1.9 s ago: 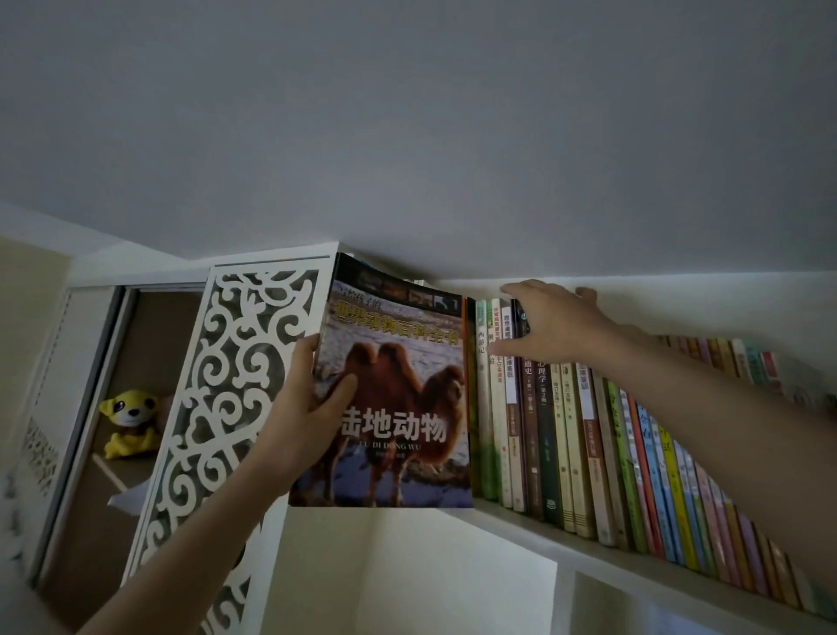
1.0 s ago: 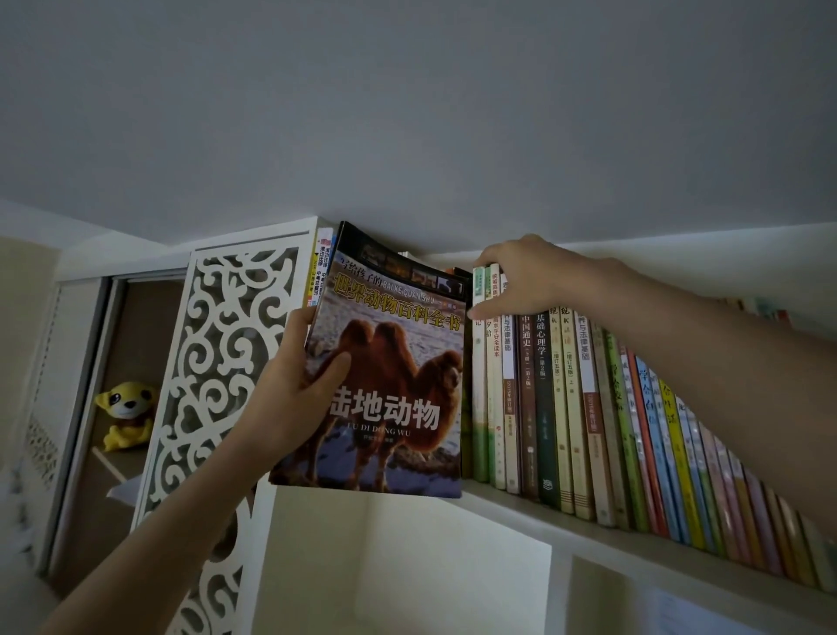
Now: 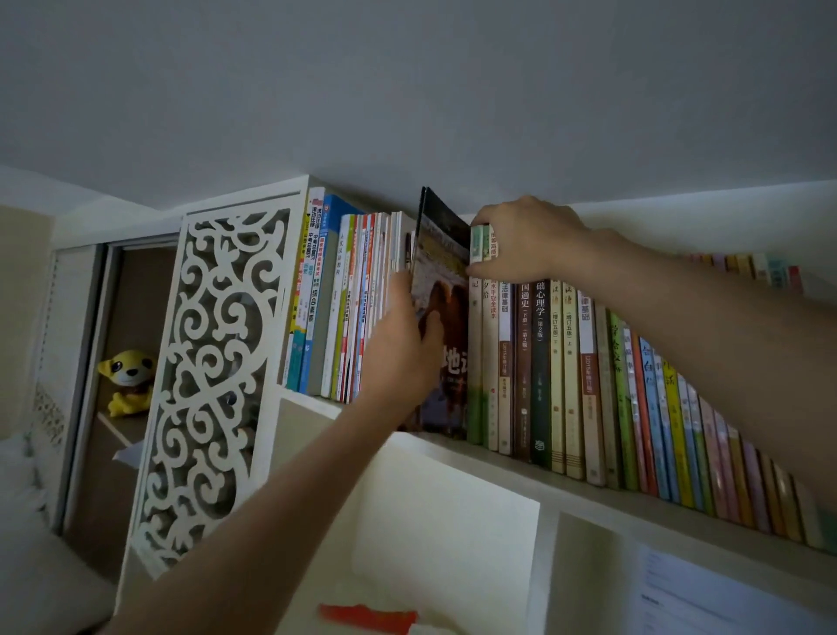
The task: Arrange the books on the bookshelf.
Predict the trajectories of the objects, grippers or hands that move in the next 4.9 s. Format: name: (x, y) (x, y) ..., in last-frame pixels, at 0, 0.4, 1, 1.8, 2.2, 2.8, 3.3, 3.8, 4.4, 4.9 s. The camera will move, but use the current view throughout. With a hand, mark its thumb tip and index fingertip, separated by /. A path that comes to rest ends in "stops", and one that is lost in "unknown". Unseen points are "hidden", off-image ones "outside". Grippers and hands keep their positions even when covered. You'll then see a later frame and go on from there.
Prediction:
thin book with camel cover: (441, 321) (459, 329) stops
thin dark book with woodpecker cover: hidden hidden (513, 343) (503, 324) (495, 318) (353, 329) (372, 323) (371, 321) (452, 306) (466, 331)
left hand: (434, 306)/(423, 275) (460, 321)/(448, 289) (480, 314)/(455, 256) (466, 189)/(472, 197) (503, 326)/(499, 318) (306, 321)/(303, 288) (325, 311)/(324, 278) (330, 303)/(332, 266) (445, 273)/(442, 261) (461, 364)/(457, 306)
right hand: (461, 269)/(472, 228) (500, 286)/(512, 245) (511, 283)/(523, 230) (509, 287)/(519, 236) (510, 282)/(523, 226) (468, 260)/(486, 206) (471, 269)/(480, 213) (473, 261)/(463, 228) (473, 274)/(487, 216) (468, 283)/(464, 203)

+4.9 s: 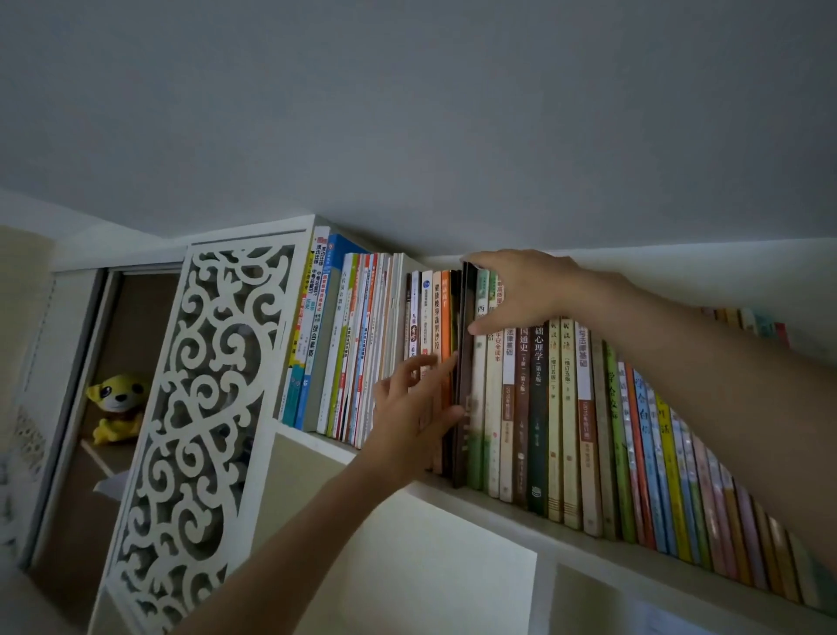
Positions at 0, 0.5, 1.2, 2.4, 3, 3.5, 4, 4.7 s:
left hand: (458, 405)/(455, 349) (467, 411)/(448, 342) (454, 401)/(454, 346) (431, 383)/(435, 338) (409, 397)/(416, 346) (389, 420)/(394, 363) (383, 425)/(391, 393) (526, 458)/(475, 367)
right hand: (467, 326)/(463, 249) (455, 305)/(459, 255) (461, 319)/(460, 270) (437, 304)/(436, 265) (425, 307)/(419, 274) (399, 319)/(399, 250) (431, 388)/(424, 346) (548, 463)/(560, 334)

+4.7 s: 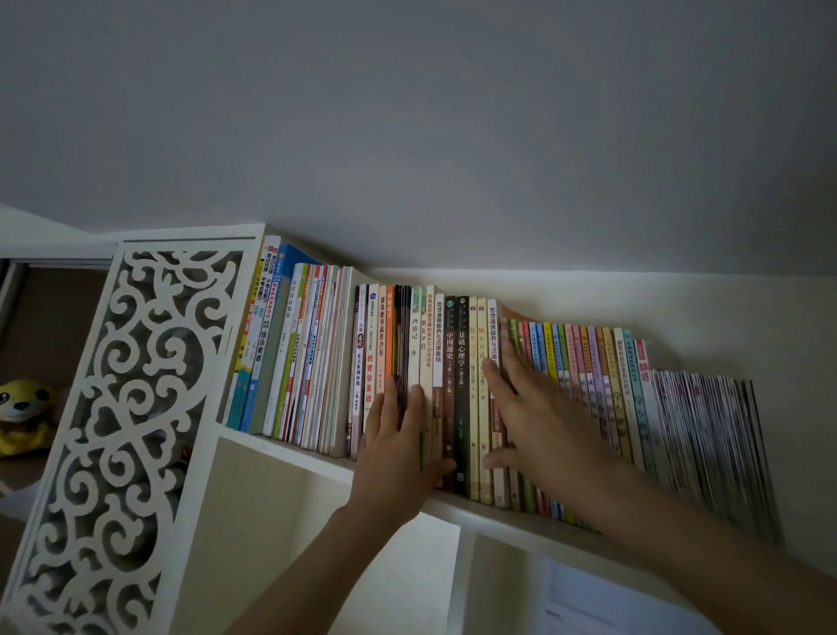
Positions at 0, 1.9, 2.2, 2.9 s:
left hand: (455, 448)/(414, 371) (672, 507)/(643, 405) (503, 434)/(486, 366) (338, 423)/(299, 358)
right hand: (472, 451)/(484, 344) (783, 619)/(733, 484) (660, 452)/(685, 350) (357, 323)/(373, 269)

